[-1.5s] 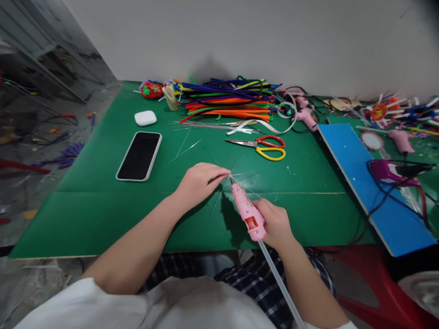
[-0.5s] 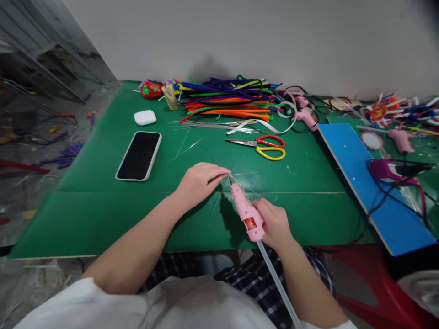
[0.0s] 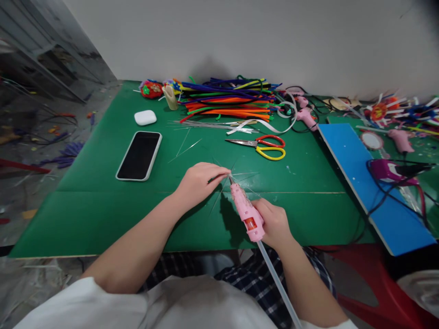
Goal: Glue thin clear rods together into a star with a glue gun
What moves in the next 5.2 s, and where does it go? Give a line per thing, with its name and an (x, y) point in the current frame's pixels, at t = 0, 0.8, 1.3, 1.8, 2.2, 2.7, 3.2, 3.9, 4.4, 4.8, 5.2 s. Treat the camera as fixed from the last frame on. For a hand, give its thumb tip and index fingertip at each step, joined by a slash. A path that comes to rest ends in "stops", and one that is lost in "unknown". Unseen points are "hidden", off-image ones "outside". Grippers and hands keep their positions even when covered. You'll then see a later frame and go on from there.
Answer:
pink hot glue gun: (248, 212) (248, 214) (250, 213) (252, 213) (251, 213) (253, 213) (253, 212) (297, 181) (306, 182) (306, 178) (312, 186)
left hand: (226, 176)/(231, 174) (226, 176)/(230, 174) (226, 177)/(231, 174) (226, 177)/(230, 174) (226, 177)/(230, 174) (226, 176)/(230, 174) (226, 176)/(229, 173) (215, 173)/(225, 166) (188, 155)/(186, 151) (177, 153)/(177, 156) (179, 150)/(181, 150)
right hand: (248, 217)/(248, 210) (250, 217)/(249, 212) (251, 217)/(250, 212) (253, 218)/(253, 214) (251, 217)/(250, 214) (251, 218)/(251, 214) (252, 217)/(253, 214) (289, 192)/(295, 185) (300, 192)/(308, 184) (304, 187)/(311, 178) (323, 175)/(322, 168)

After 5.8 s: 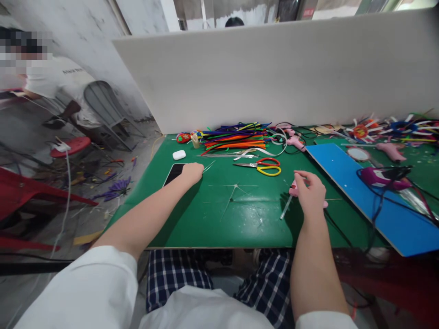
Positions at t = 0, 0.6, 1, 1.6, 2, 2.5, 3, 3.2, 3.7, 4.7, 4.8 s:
thin clear rod: (204, 165) (206, 177) (236, 188) (238, 198) stops
left hand: (200, 174)/(200, 174) (206, 173)/(203, 174) (232, 205)/(232, 205) (225, 172)/(226, 173) (226, 179)/(229, 179) (226, 182)/(232, 179) (229, 186)/(236, 180) (230, 186)/(237, 181) (235, 187)/(241, 184) stops
right hand: (298, 175)/(295, 172) (297, 172)/(292, 169) (240, 192)/(236, 190) (242, 197)/(241, 200) (238, 199)/(238, 203) stops

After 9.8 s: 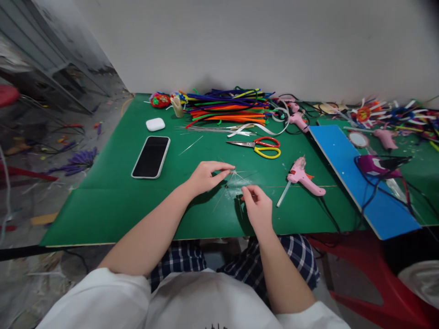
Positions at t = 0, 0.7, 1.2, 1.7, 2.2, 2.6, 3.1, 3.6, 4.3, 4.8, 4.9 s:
pink hot glue gun: (300, 175) (300, 175) (300, 175) (300, 175) (300, 175) (300, 175) (300, 175) (300, 175) (305, 169) (306, 175) (296, 185)
left hand: (229, 172)/(235, 169) (229, 173)/(237, 170) (229, 173)/(236, 168) (228, 173)/(235, 167) (228, 173)/(235, 168) (229, 173)/(236, 168) (228, 173)/(235, 168) (221, 163)/(227, 159) (214, 158)/(220, 153) stops
right hand: (244, 188)/(242, 191) (241, 201)/(239, 203) (241, 201)/(240, 202) (250, 196)/(244, 200) (247, 197)/(243, 202) (247, 198)/(242, 202) (249, 197)/(244, 201) (301, 180)/(300, 177) (302, 180)/(304, 173) (288, 185)/(285, 181) (276, 192)/(272, 187)

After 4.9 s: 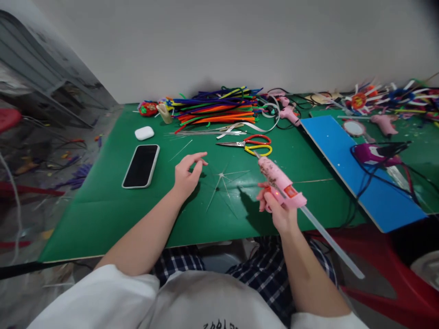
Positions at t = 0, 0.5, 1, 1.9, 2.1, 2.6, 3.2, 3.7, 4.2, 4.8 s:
pink hot glue gun: (281, 184) (256, 201) (256, 200) (257, 198) (253, 200) (254, 199) (254, 198) (253, 198) stops
left hand: (200, 161)/(206, 154) (202, 164)/(209, 160) (205, 167)/(213, 163) (206, 170)/(214, 168) (208, 170)/(214, 168) (208, 171)/(215, 169) (209, 171)/(216, 170) stops
right hand: (263, 192)/(260, 188) (245, 207)/(246, 203) unknown

